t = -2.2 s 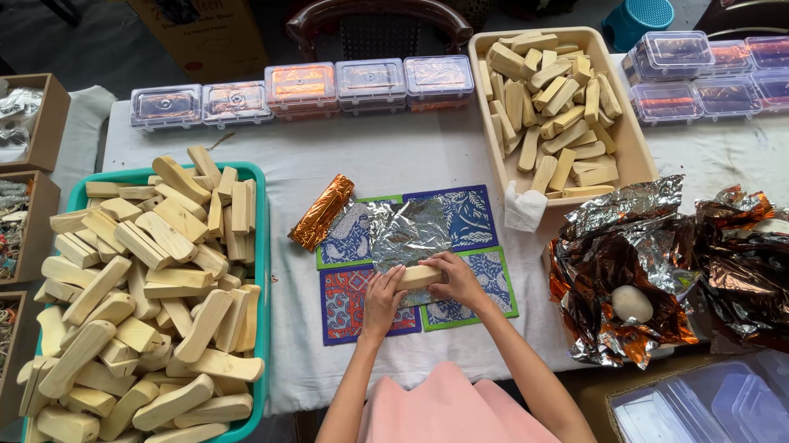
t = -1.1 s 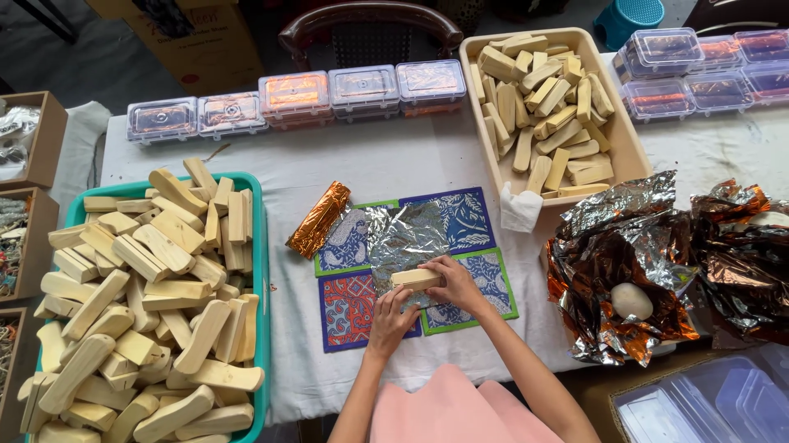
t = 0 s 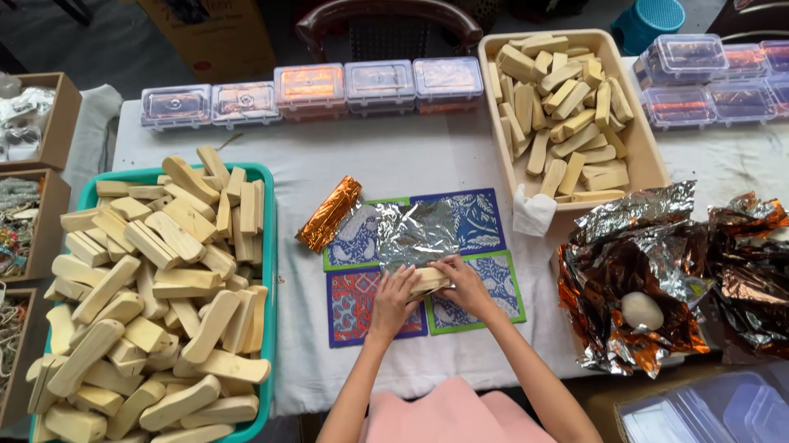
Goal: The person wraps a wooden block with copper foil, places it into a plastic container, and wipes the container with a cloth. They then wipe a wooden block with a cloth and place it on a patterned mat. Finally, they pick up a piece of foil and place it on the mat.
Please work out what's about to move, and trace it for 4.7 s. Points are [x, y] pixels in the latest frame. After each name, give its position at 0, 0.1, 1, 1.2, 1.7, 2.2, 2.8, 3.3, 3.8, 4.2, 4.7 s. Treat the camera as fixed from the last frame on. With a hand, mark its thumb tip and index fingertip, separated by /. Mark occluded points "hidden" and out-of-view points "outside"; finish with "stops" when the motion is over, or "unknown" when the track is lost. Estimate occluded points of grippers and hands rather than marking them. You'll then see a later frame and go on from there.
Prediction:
left hand: [420, 299]/[418, 274] [417, 293]/[415, 274] [420, 276]/[414, 264] [419, 289]/[418, 268] [414, 287]/[417, 265] [415, 282]/[415, 259] [413, 279]/[415, 253] [412, 287]/[414, 262] [409, 290]/[410, 265] [407, 282]/[411, 258] [411, 277]/[412, 254]
right hand: [440, 294]/[430, 264] [438, 291]/[430, 259] [432, 280]/[429, 260] [433, 280]/[430, 259] [433, 282]/[436, 246] [432, 285]/[424, 261] [431, 275]/[424, 253] [431, 283]/[424, 262] [432, 286]/[424, 265] [429, 281]/[424, 256] [431, 277]/[423, 254]

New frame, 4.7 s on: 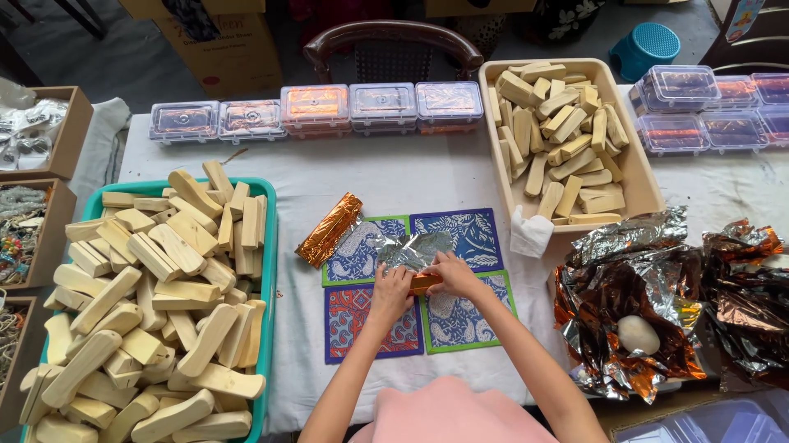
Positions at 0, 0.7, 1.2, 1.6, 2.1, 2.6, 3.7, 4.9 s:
left hand: [410, 295]/[412, 273] [411, 294]/[410, 272] [410, 300]/[407, 278] [417, 304]/[404, 270] [411, 298]/[404, 282] [406, 281]/[402, 259] [406, 285]/[408, 258] [416, 286]/[428, 281]
right hand: [430, 296]/[423, 273] [427, 293]/[426, 267] [431, 300]/[427, 268] [427, 298]/[428, 276] [426, 289]/[429, 267] [424, 274]/[430, 265] [426, 282]/[426, 260] [436, 276]/[428, 273]

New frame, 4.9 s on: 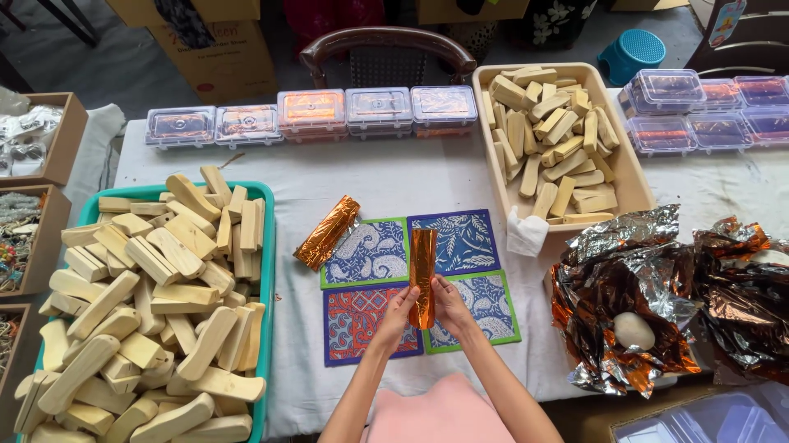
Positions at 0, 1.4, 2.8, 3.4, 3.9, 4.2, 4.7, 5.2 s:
copper and silver foil sheet: [423, 277] [352, 238] [342, 239] stops
clear plastic hinged container: hidden hidden hidden hidden hidden outside outside [718, 338]
left hand: [416, 290]/[427, 285] [348, 256]/[336, 247] [436, 357]/[427, 312] [440, 357]/[430, 318] [439, 330]/[429, 305] stops
right hand: [434, 280]/[427, 277] [419, 298]/[420, 286] [483, 306]/[502, 293] [473, 308]/[485, 290] [504, 353]/[505, 346] [693, 408]/[722, 401] [721, 439]/outside [666, 354]/[731, 360]

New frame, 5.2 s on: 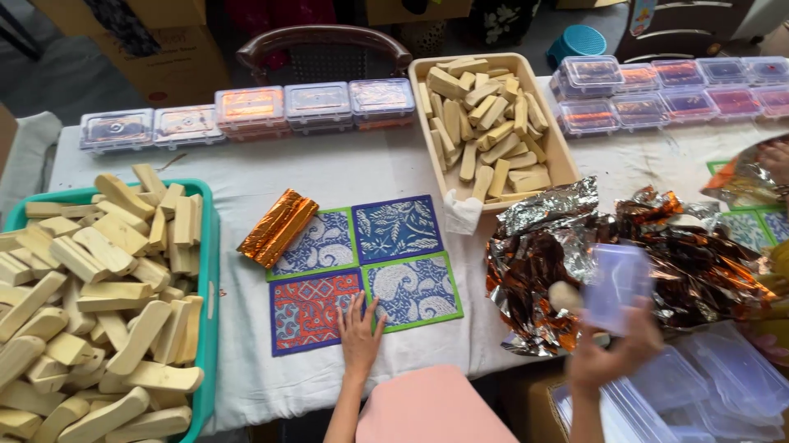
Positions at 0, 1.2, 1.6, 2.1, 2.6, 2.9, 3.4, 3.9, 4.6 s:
clear plastic hinged container: [616, 288] [351, 270] [346, 273] [354, 274] [377, 261] [355, 260] [327, 259] stops
white cloth: [462, 213] [462, 213] [462, 213] [462, 213] [462, 213] [462, 213] [462, 213] [462, 213] [425, 202]
left hand: [385, 317]/[375, 296] [332, 310]/[318, 294] [327, 312]/[318, 297] [326, 313]/[316, 299] [327, 310]/[316, 296] [378, 310]/[343, 276] [309, 293]/[279, 300] [362, 306]/[350, 284] [359, 312]/[352, 289]
right hand: [579, 310]/[630, 308] [346, 311]/[338, 284] [353, 255]/[359, 234] [361, 252]/[372, 248] [412, 264]/[414, 265] [386, 279]/[379, 272] [370, 304]/[371, 287] [416, 259]/[424, 233] [425, 238]/[434, 226]

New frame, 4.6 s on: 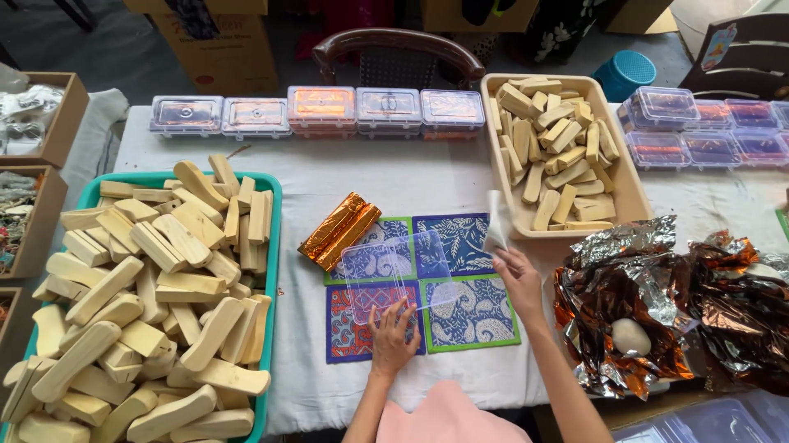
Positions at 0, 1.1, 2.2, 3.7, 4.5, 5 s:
white cloth: [497, 225] [414, 266] [428, 277] [423, 267] [410, 283] [413, 265]
left hand: [415, 328]/[412, 304] [420, 312]/[410, 307] [417, 310]/[409, 293] stops
right hand: [493, 262]/[500, 250] [420, 282]/[410, 255] [415, 301]/[410, 286] [431, 280]/[421, 267] [412, 296]/[410, 293] [415, 273]/[409, 267]

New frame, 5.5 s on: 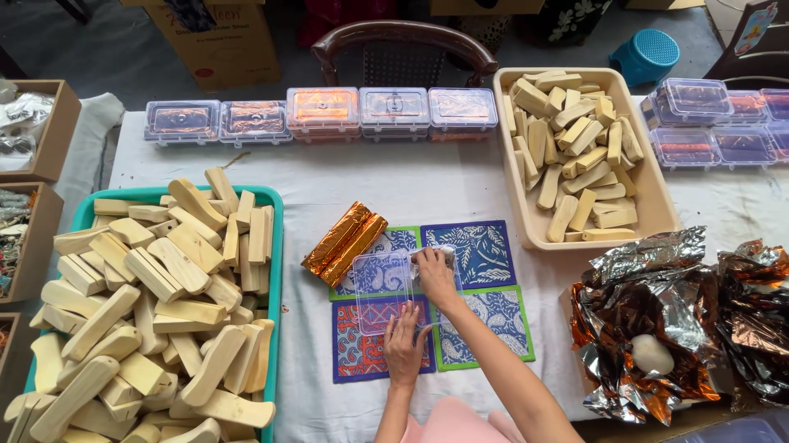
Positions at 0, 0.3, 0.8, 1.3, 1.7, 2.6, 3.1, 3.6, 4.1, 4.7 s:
white cloth: [430, 257] [427, 268] [427, 311] [437, 295] [433, 267] [436, 290] [434, 264] [432, 262] [433, 307] [422, 282]
right hand: [425, 270]/[415, 258] [434, 277]/[426, 268] [438, 316]/[431, 316] [425, 305]/[419, 305] [431, 270]/[421, 264] [426, 307]/[422, 303] [422, 270]/[416, 265] [437, 275]/[429, 257] [438, 314]/[435, 318] [425, 286]/[421, 287]

